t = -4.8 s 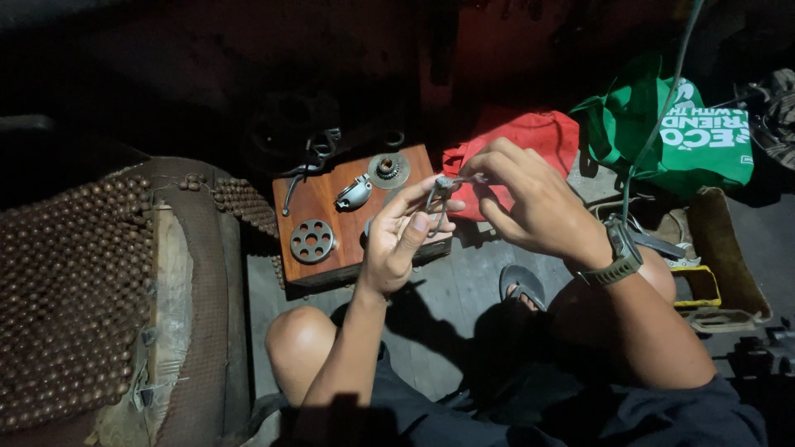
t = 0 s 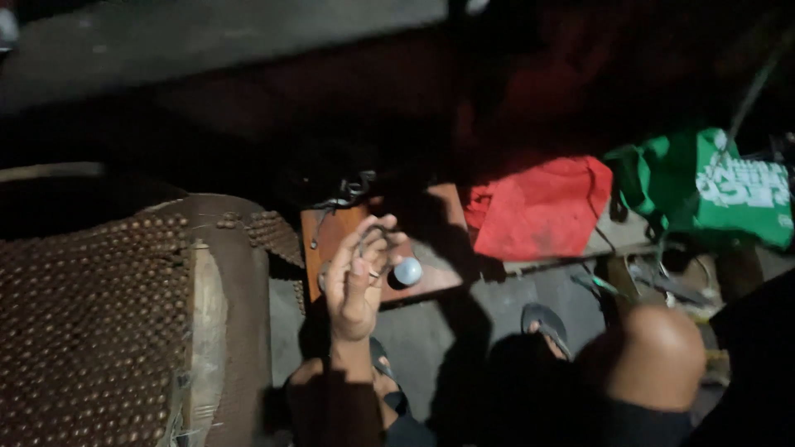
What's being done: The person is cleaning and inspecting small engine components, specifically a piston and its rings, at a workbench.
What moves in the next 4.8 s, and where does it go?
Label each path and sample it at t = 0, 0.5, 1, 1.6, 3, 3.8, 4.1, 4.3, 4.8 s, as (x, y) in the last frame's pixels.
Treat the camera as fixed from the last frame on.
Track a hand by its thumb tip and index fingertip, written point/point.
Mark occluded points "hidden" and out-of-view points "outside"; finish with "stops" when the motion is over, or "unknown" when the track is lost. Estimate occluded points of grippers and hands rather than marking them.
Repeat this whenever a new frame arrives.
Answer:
thin metal ring with small grey fitting: (373, 248) (382, 262) (406, 252) (436, 259) (463, 267) (458, 280) (460, 274) (466, 270) (465, 269)
small thin metal wrench: hidden hidden hidden (514, 217) (487, 243) (695, 196) (729, 188) (673, 180) (612, 177)
green tote bag with white lettering: (702, 189) (702, 189) (702, 189) (702, 189) (702, 189) (702, 189) (777, 174) (765, 180) (662, 185)
left hand: (355, 263)/(372, 217) (364, 269)/(378, 223) (393, 265)/(404, 225) (425, 270)/(434, 230) (453, 289)/(461, 236) (447, 296)/(453, 246) (451, 291)/(454, 246) (459, 286)/(459, 240) (456, 283)/(458, 237)

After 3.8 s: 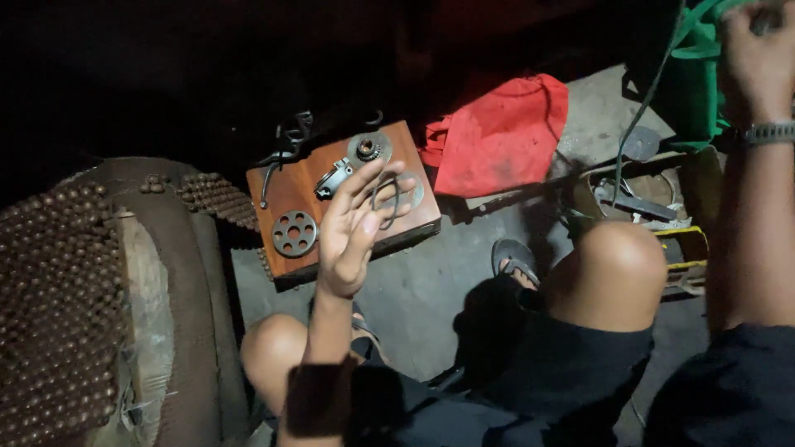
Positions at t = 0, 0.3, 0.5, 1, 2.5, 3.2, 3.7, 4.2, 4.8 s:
thin metal ring with small grey fitting: (386, 199) (392, 194) (399, 191) (397, 188) (396, 193) (403, 197) (397, 203) (401, 201) (402, 198)
small thin metal wrench: (655, 107) (692, 99) (635, 97) (572, 97) (431, 162) (433, 166) (431, 172) (431, 168) (434, 166)
green tote bag with white lettering: (702, 68) (735, 66) (722, 73) (617, 91) (572, 118) stops
left hand: (373, 215)/(380, 163) (381, 212)/(383, 166) (390, 206)/(391, 160) (385, 203)/(386, 155) (385, 221)/(391, 161) (389, 224)/(397, 163) stops
right hand: (725, 18)/(740, 20) (664, 104)/(691, 101) (634, 103)/(629, 96) (567, 98)/(556, 97) (441, 174)/(439, 156) (446, 167)/(446, 153) (445, 169)/(441, 155) (442, 172)/(430, 163) (445, 174)/(431, 165)

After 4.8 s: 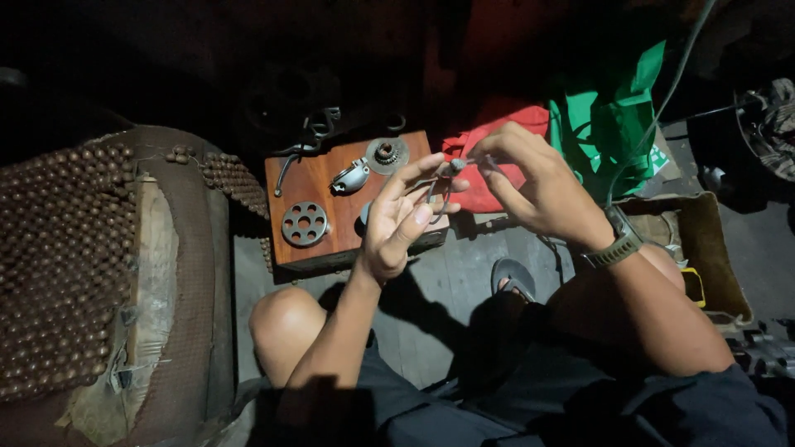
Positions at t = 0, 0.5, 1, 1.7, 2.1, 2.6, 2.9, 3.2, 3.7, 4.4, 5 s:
left hand: (428, 211)/(441, 157) (428, 212)/(441, 157) (429, 212)/(440, 156) (431, 213)/(441, 156) (432, 214)/(445, 159) (434, 217)/(444, 160) (436, 217)/(446, 160) (438, 221)/(449, 161) (436, 220)/(447, 160) (437, 221)/(450, 160) (441, 225)/(452, 163)

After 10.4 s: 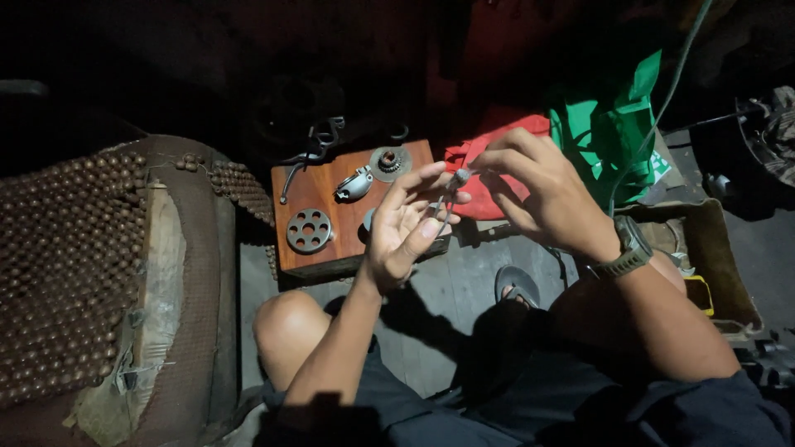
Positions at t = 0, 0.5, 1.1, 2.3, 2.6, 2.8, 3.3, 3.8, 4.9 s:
thin metal ring with small grey fitting: (447, 199) (444, 199) (445, 197) (443, 202) (444, 203) (445, 202) (471, 216) (493, 225) (515, 243)
small thin metal wrench: (476, 170) (476, 175) (477, 170) (472, 181) (473, 182) (478, 178) (508, 198) (531, 206) (541, 221)
left hand: (435, 225)/(440, 164) (435, 222)/(438, 162) (434, 220)/(439, 165) (433, 217)/(440, 163) (433, 219)/(442, 166) (433, 222)/(443, 168) (463, 233)/(474, 179) (482, 245)/(496, 189) (499, 272)/(508, 208)
right hand: (490, 179)/(474, 168) (488, 182)/(472, 172) (491, 177)/(476, 169) (484, 184)/(470, 178) (485, 185)/(472, 177) (489, 184)/(477, 176) (524, 205)/(513, 195) (549, 215)/(537, 202) (556, 234)/(537, 215)

